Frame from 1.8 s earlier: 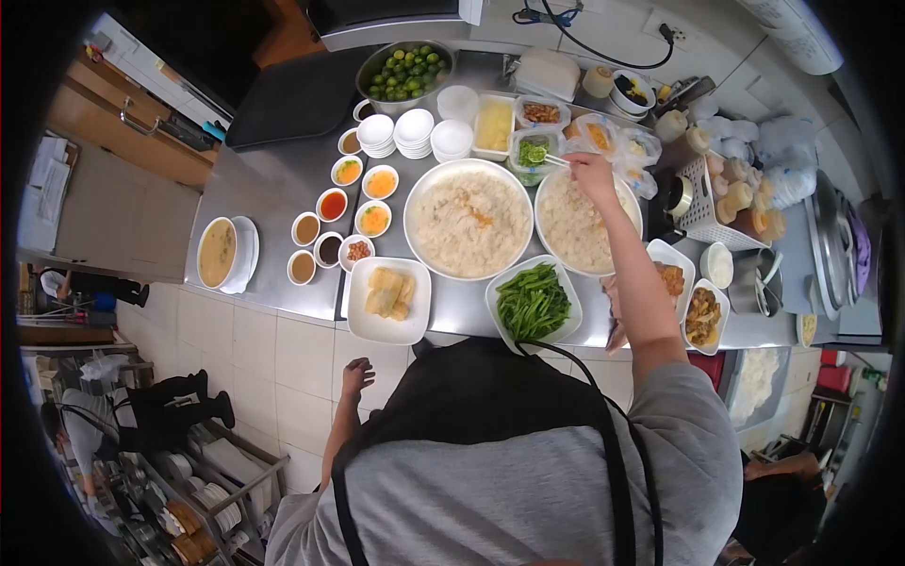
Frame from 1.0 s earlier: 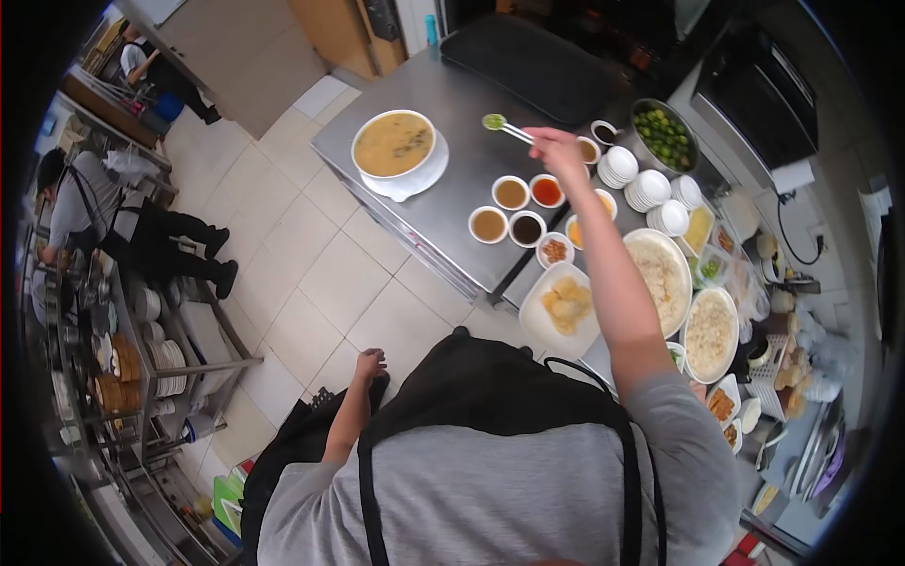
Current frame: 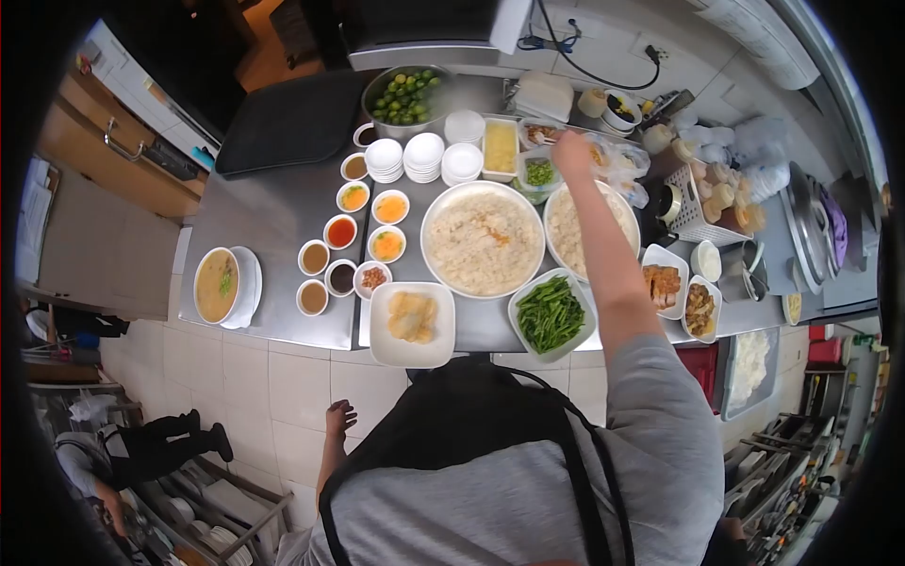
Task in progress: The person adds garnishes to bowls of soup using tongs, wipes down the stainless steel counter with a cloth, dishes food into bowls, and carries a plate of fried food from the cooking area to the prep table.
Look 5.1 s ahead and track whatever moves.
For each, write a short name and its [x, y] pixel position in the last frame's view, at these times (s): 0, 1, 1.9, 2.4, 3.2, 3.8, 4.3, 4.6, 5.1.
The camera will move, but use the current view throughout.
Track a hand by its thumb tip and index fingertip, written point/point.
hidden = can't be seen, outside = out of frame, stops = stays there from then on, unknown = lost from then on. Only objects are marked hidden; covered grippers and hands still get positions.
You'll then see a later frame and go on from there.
white plastic spoon: [544, 137] [562, 135] [210, 238] [299, 164] [554, 169] stops
white bowl of seaweed and egg strips: [622, 108] [622, 108] [622, 108] [622, 108] [622, 108] [632, 105] [533, 203] [467, 228] [432, 234]
left hand: [346, 400]/[346, 396] [353, 381]/[353, 379] [362, 386]/[363, 383] [356, 400]/[357, 400] [358, 384]/[359, 383] [311, 311]/[306, 302] [494, 173]/[533, 180] [422, 212]/[460, 203] [386, 222]/[423, 209]
right hand: [561, 139]/[558, 134] [586, 143]/[577, 135] [222, 231]/[213, 226] [327, 155]/[316, 151] [608, 133]/[606, 130] [645, 113]/[641, 121] [553, 188]/[549, 191] [509, 75]/[504, 57] [516, 86]/[504, 70]

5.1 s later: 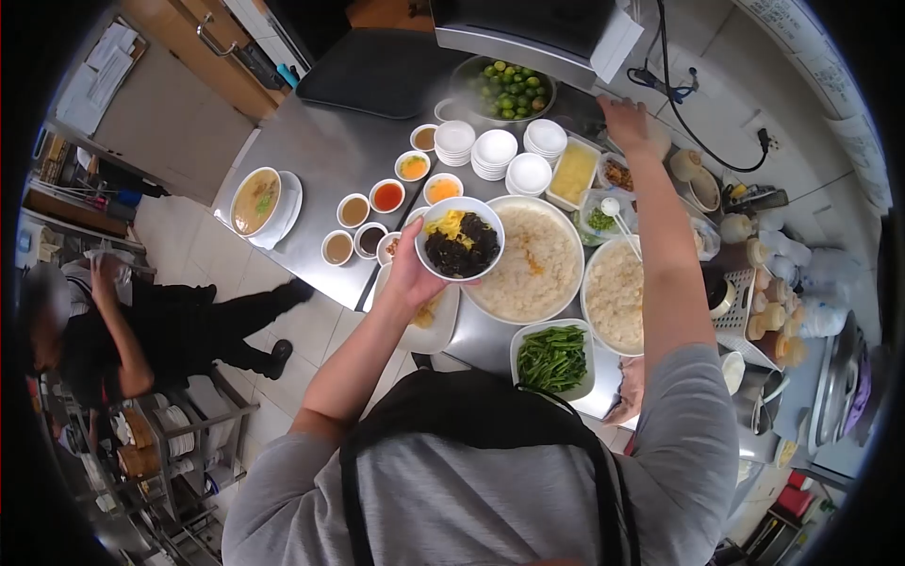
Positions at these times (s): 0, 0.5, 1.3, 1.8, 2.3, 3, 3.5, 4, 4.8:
white bowl of seaweed and egg strips: [460, 241] [439, 239] [367, 241] [249, 241] [228, 255] [217, 247] [212, 242] stops
metal tongs: hidden [599, 111] [407, 237] [261, 227] [235, 203] [212, 245] [211, 236] [214, 228] [202, 222]
left hand: [419, 210]/[463, 211] [396, 216]/[438, 211] [330, 229]/[362, 211] [233, 236]/[259, 219] [218, 255]/[237, 239] [209, 247]/[226, 230] [203, 242]/[221, 227] stops
right hand: [613, 119]/[606, 98] [609, 110]/[608, 104] [429, 241]/[433, 225] [270, 220]/[275, 215] [242, 193]/[245, 191] [217, 241]/[217, 237] [215, 227]/[216, 223] [217, 223]/[219, 218] [206, 213]/[208, 209]

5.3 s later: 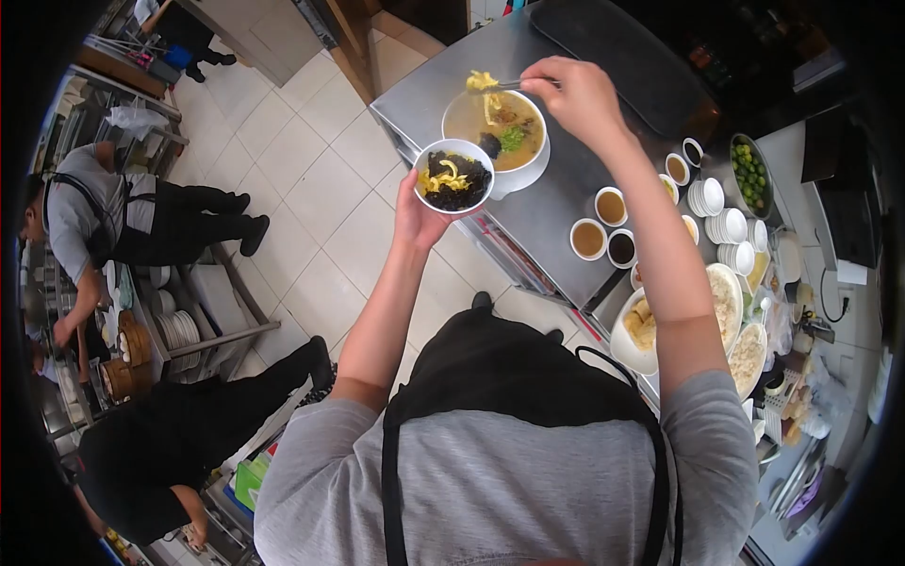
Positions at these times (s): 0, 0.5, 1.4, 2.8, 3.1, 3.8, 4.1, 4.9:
white bowl of seaweed and egg strips: [452, 178] [442, 188] [660, 270] hidden hidden hidden hidden [808, 311]
metal tongs: [506, 86] [498, 106] [733, 331] hidden hidden hidden hidden hidden
left hand: [414, 165]/[448, 153] [407, 177]/[441, 163] [726, 296]/[732, 301] [720, 297]/[721, 292] [729, 320]/[730, 323] [726, 361]/[724, 369] [725, 339]/[712, 354] [682, 380]/[673, 385]
right hand: [531, 78]/[529, 76] [511, 109]/[518, 104] [744, 323]/[743, 316] [801, 380]/[805, 375] [726, 458]/[722, 457] [639, 371]/[640, 362] [651, 381]/[654, 373] [677, 479]/[673, 475]

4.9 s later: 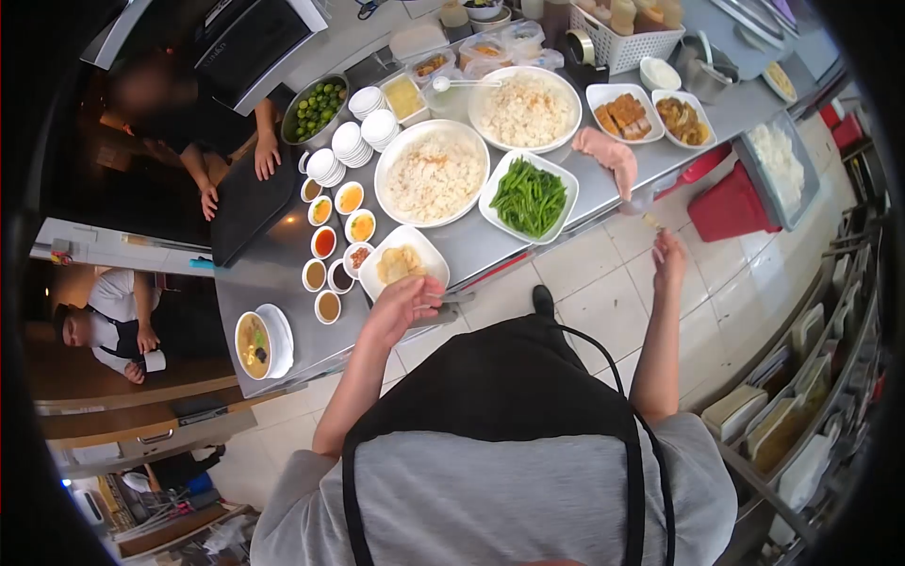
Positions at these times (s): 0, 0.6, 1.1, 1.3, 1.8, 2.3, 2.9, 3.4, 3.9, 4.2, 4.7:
bowl of soup on a white saucer: [256, 344] [256, 344] [256, 344] [256, 344] [256, 344] [256, 344] [256, 344] [267, 343] [261, 331] [249, 312] [244, 296]
white plate of sliced fried pork: [624, 115] [624, 115] [624, 115] [624, 115] [624, 115] [623, 112] [599, 96] [280, 238] [269, 260] stops
small wooden clothespin: [652, 222] [501, 126] [431, 177] [486, 129] [694, 124] [658, 133] [652, 91] [293, 196] [275, 227] stops
left hand: [419, 274]/[434, 279] [359, 312]/[366, 313] [401, 317]/[396, 304] [400, 315]/[394, 302] [399, 313]/[394, 299] [399, 313]/[393, 299] [333, 351]/[336, 345] [281, 371]/[280, 369] [271, 361]/[270, 360] [258, 341]/[257, 341] [252, 325]/[252, 319]
right hand: [668, 227]/[662, 230] [512, 118]/[515, 115] [438, 169]/[443, 165] [496, 121]/[503, 120] [688, 124]/[693, 131] [646, 131]/[641, 142] [636, 105]/[634, 102] [296, 213]/[298, 215] [277, 238]/[282, 239] [290, 234]/[293, 230] [404, 161]/[389, 145]

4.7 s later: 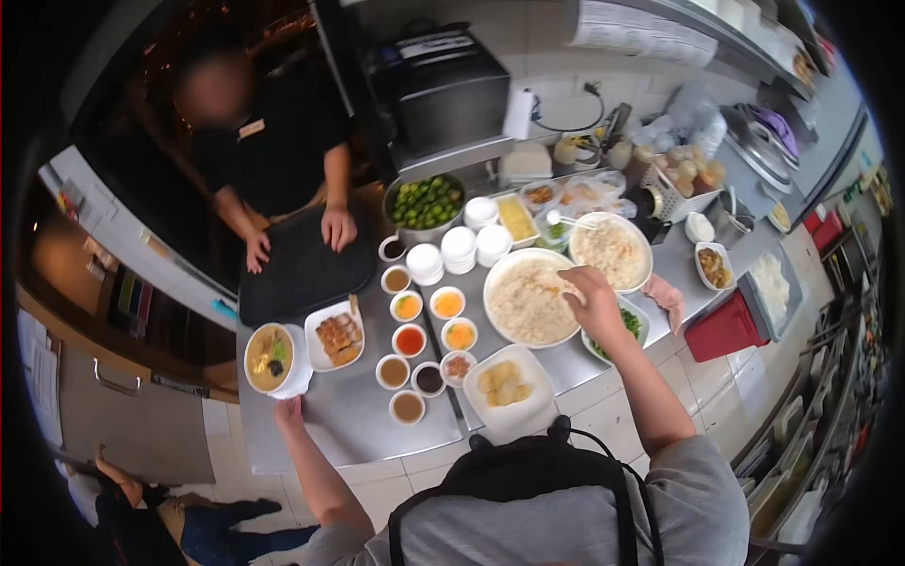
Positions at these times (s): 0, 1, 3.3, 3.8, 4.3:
pink cloth: [666, 299] [666, 299] hidden [657, 310] [658, 252]
left hand: [280, 393]/[279, 387] [639, 88]/[627, 77] unknown
right hand: [570, 292]/[564, 275] [687, 288]/[686, 280] unknown

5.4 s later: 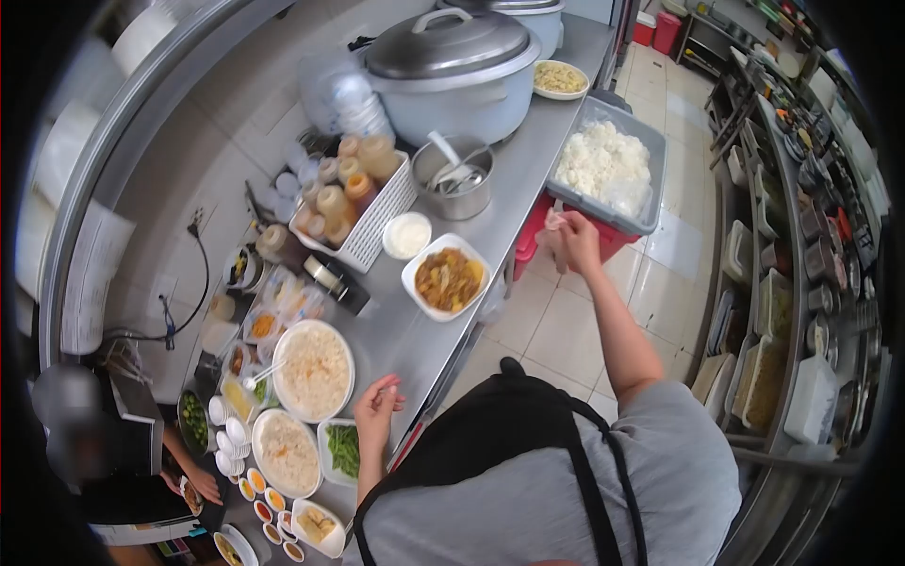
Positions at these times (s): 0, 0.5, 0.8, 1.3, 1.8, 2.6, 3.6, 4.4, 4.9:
pink cloth: [556, 236] [509, 150] [522, 134] [490, 260] [458, 347] [442, 251] [408, 413] [407, 361] [412, 266]
white square bowl of brown stew: [447, 277] [447, 277] [448, 278] [444, 284] [423, 307] [392, 303] stops
white square bowl of green vegetables: [342, 451] [342, 451] [342, 451] [342, 451] [342, 451] [342, 451] [354, 453] [344, 367] [386, 401]
left hand: [393, 384]/[393, 374] [433, 329]/[418, 322] [446, 306]/[435, 296] [432, 319]/[423, 299] [411, 354]/[407, 328] [389, 340]/[382, 331] [372, 487]/[358, 475] [347, 414]/[331, 395] [391, 437]/[379, 421]
right hand: [562, 218]/[561, 213] [522, 155]/[522, 142] [519, 135]/[525, 118] [504, 263]/[493, 247] [434, 304]/[417, 313] [448, 271]/[435, 253] [424, 409]/[407, 418] [360, 335]/[353, 350] [400, 239]/[387, 245]

